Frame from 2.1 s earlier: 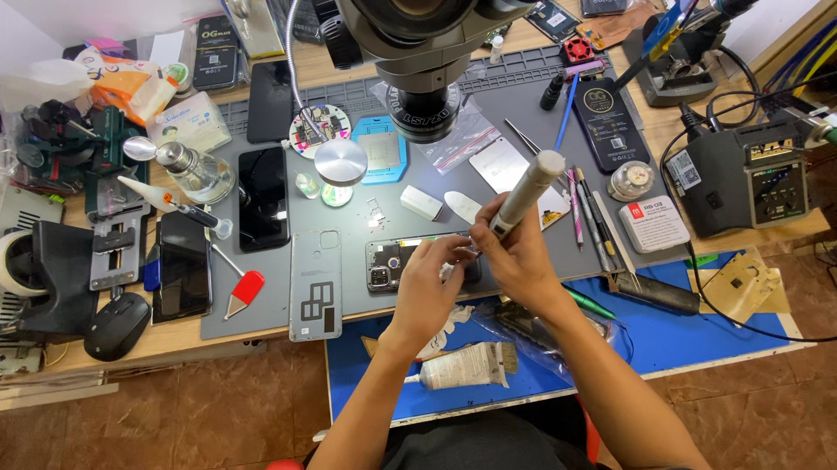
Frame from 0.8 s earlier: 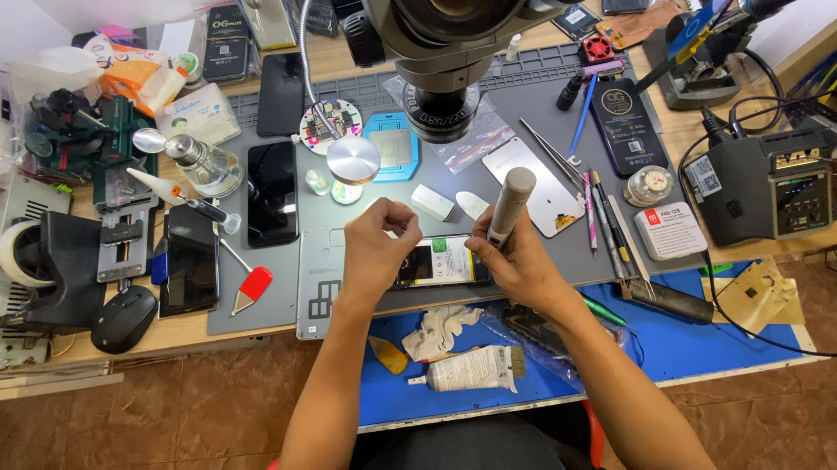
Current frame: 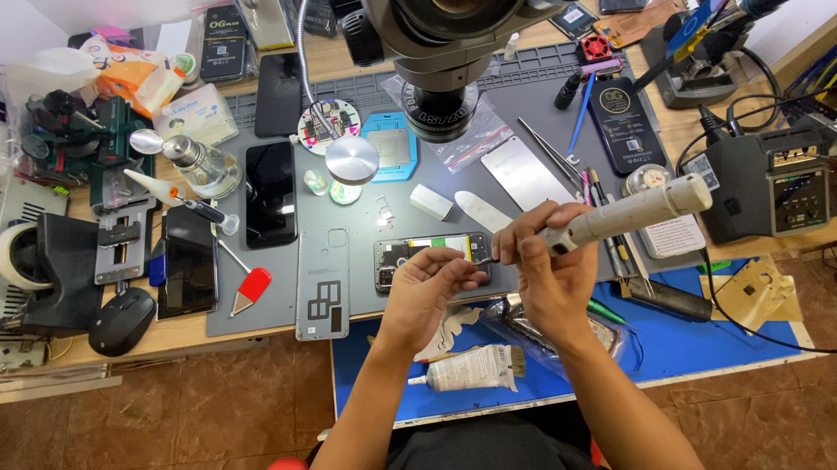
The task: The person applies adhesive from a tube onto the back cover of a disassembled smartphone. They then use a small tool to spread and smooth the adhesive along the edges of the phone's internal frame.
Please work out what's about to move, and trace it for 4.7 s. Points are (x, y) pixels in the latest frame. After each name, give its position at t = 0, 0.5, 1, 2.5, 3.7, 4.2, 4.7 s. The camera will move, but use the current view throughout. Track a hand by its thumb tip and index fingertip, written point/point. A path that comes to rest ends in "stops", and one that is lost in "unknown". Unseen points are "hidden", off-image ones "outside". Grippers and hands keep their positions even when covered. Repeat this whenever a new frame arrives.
silver electric screwdriver: (612, 221) (607, 225) (535, 227) (499, 238) (613, 223) (530, 231) (510, 241)
left hand: (462, 262)/(462, 254) (465, 266)/(465, 256) (472, 289)/(478, 265) (403, 230)/(398, 229) (486, 274)/(476, 265) (474, 286)/(483, 264) (387, 233)/(386, 225)
right hand: (531, 237)/(549, 220) (526, 240)/(547, 226) (482, 248)/(500, 234) (465, 263)/(474, 248) (538, 236)/(555, 223) (486, 252)/(500, 237) (476, 264)/(486, 248)

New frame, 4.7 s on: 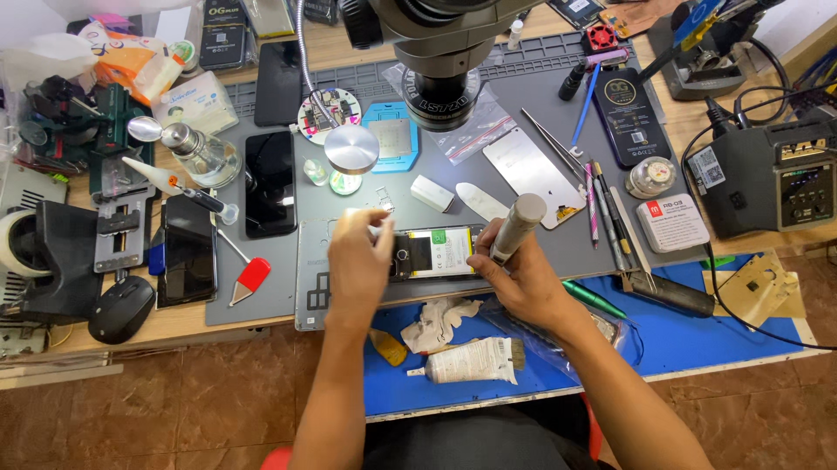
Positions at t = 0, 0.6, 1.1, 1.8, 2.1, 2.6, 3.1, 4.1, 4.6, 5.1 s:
silver electric screwdriver: (511, 234) (513, 233) (519, 231) (504, 198) (494, 199) (466, 188) (418, 182) (407, 187) (408, 186) (477, 181)
left hand: (387, 225)/(386, 218) (363, 204)/(363, 207) (369, 243)/(354, 232) (400, 265)/(390, 252) (395, 263)/(385, 251) (394, 253)/(381, 243) (383, 245)/(389, 220) (372, 210)/(367, 212) (361, 240)/(345, 230) (384, 255)/(378, 246)
right hand: (476, 257)/(486, 241) (477, 258)/(486, 242) (477, 253)/(487, 239) (436, 222)/(452, 205) (426, 223)/(442, 206) (402, 210)/(415, 195) (384, 208)/(396, 192) (380, 212)/(388, 196) (381, 209)/(388, 191) (412, 209)/(425, 193)

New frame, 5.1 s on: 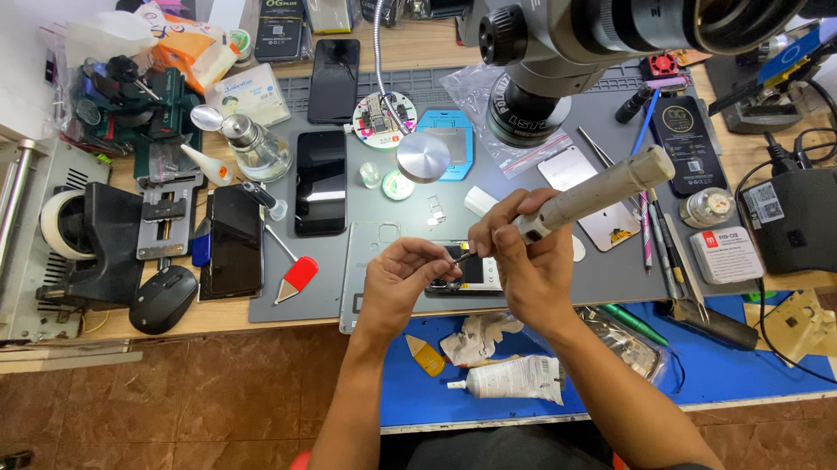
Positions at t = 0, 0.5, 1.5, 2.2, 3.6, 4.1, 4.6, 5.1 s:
silver electric screwdriver: (581, 201) (556, 203) (483, 212) (483, 212) (574, 225) (490, 220) stops
left hand: (447, 264)/(440, 254) (458, 268)/(447, 254) (408, 224)/(413, 217) (417, 227)/(411, 222) (466, 280)/(456, 267) (447, 283)/(459, 252) (405, 225)/(411, 218) (430, 205)/(427, 208)
right hand: (505, 223)/(520, 208) (487, 226)/(502, 210) (447, 239)/(457, 224) (446, 239)/(456, 225) (503, 243)/(522, 230) (453, 244)/(467, 228) (448, 248)/(459, 233) (450, 244)/(459, 230)

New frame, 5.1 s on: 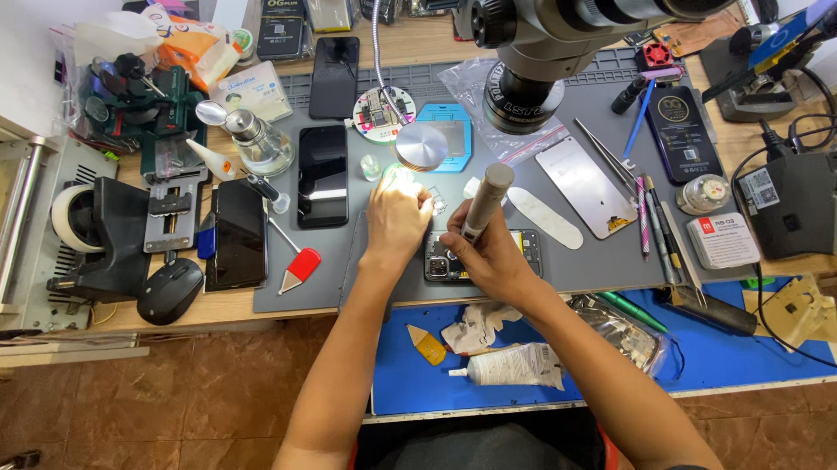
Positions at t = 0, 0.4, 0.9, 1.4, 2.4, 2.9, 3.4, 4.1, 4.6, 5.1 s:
silver electric screwdriver: (483, 208) (480, 208) (600, 208) (588, 221) (481, 231) (481, 229) (482, 226) (609, 226) (576, 221) (535, 212)
left hand: (429, 198)/(426, 201) (421, 211)/(415, 206) (447, 273)/(434, 251) (461, 279)/(446, 259) (432, 259)/(440, 248) (440, 198)/(435, 196) (435, 199)/(427, 202) (439, 260)/(430, 250) (442, 272)/(428, 259) (430, 265)/(419, 254)
right hand: (447, 233)/(456, 219) (448, 233)/(457, 218) (518, 237)/(535, 214) (511, 242)/(527, 225) (447, 255)/(456, 239) (447, 252)/(454, 239) (446, 251)/(455, 237) (527, 243)/(543, 224) (498, 241)/(514, 223) (462, 233)/(480, 216)

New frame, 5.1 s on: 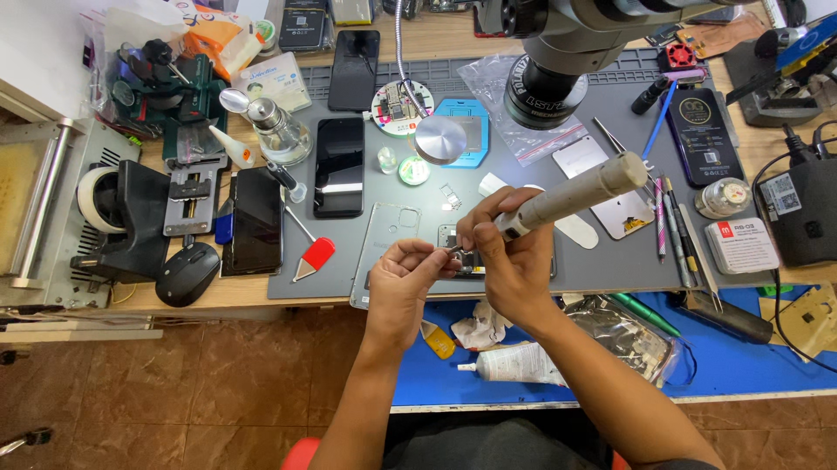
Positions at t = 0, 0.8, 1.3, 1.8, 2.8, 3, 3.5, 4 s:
silver electric screwdriver: (557, 204) (482, 197) (475, 199) (467, 208) (632, 186) (661, 204) (678, 203) (681, 203)
left hand: (445, 256)/(435, 246) (441, 261)/(449, 239) (436, 258)/(443, 239) (445, 207)/(441, 210) (442, 197)/(442, 192) (458, 208)/(456, 200) (458, 211)/(458, 206) (456, 206)/(455, 207)
right hand: (483, 222)/(501, 206) (441, 223)/(454, 208) (434, 228)/(446, 213) (434, 231)/(444, 217) (563, 194)/(582, 185) (588, 208)/(607, 202) (605, 207)/(622, 198) (609, 206)/(627, 198)

